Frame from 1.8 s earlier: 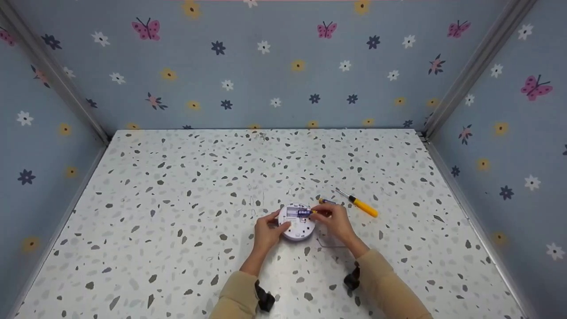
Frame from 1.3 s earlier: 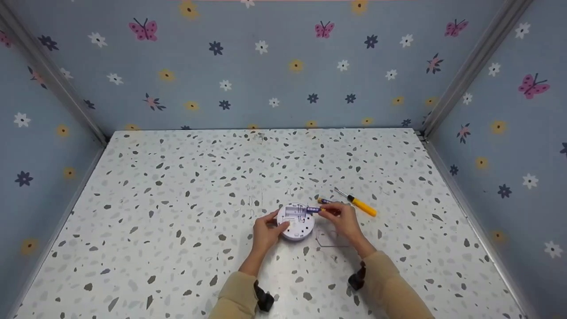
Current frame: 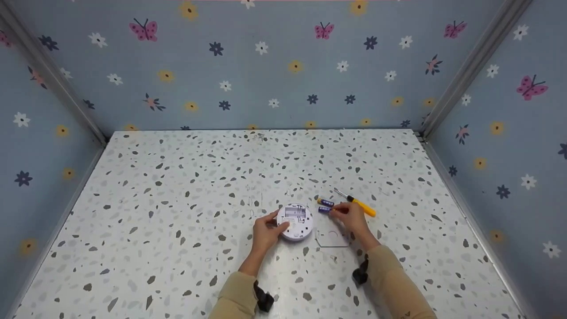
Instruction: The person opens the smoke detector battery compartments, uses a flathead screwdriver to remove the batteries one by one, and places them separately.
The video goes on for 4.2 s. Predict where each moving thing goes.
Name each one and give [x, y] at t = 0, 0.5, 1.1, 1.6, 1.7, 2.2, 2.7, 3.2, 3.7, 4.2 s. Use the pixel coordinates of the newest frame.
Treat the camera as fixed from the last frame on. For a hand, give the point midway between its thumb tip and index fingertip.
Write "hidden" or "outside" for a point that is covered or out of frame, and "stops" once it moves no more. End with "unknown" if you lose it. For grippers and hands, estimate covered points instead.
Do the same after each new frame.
right hand: [325, 206] [325, 208] [328, 207] [329, 215] [329, 217] [325, 227] [323, 230] stops

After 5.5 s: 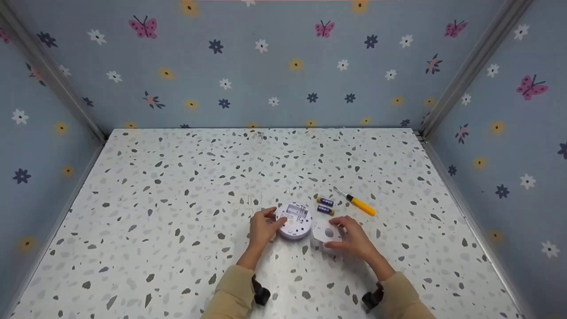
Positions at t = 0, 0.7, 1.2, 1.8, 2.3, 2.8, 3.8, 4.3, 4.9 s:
white plastic cover plate: [326, 231] [324, 228] [320, 224] [314, 219] [307, 219] [299, 217] [293, 218] stops
left hand: [275, 209] [276, 203] [274, 207] [277, 221] [280, 219] [280, 216] stops
right hand: [320, 229] [317, 227] [314, 222] [308, 216] [302, 215] [295, 213] [287, 215] [287, 215] [292, 208]

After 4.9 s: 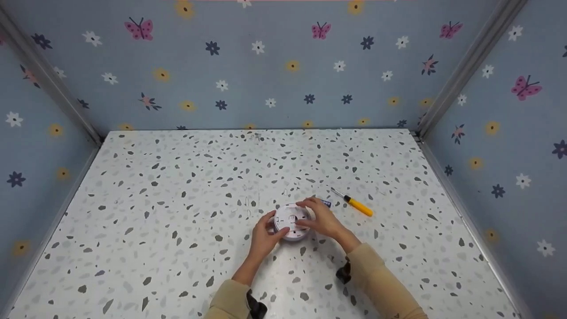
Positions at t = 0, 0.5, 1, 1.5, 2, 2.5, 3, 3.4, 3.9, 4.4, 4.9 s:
right hand: [290, 209] [294, 203] [296, 203] [296, 204] [297, 204] [298, 205] [298, 207] [297, 207] [298, 208] [300, 205] [301, 204]

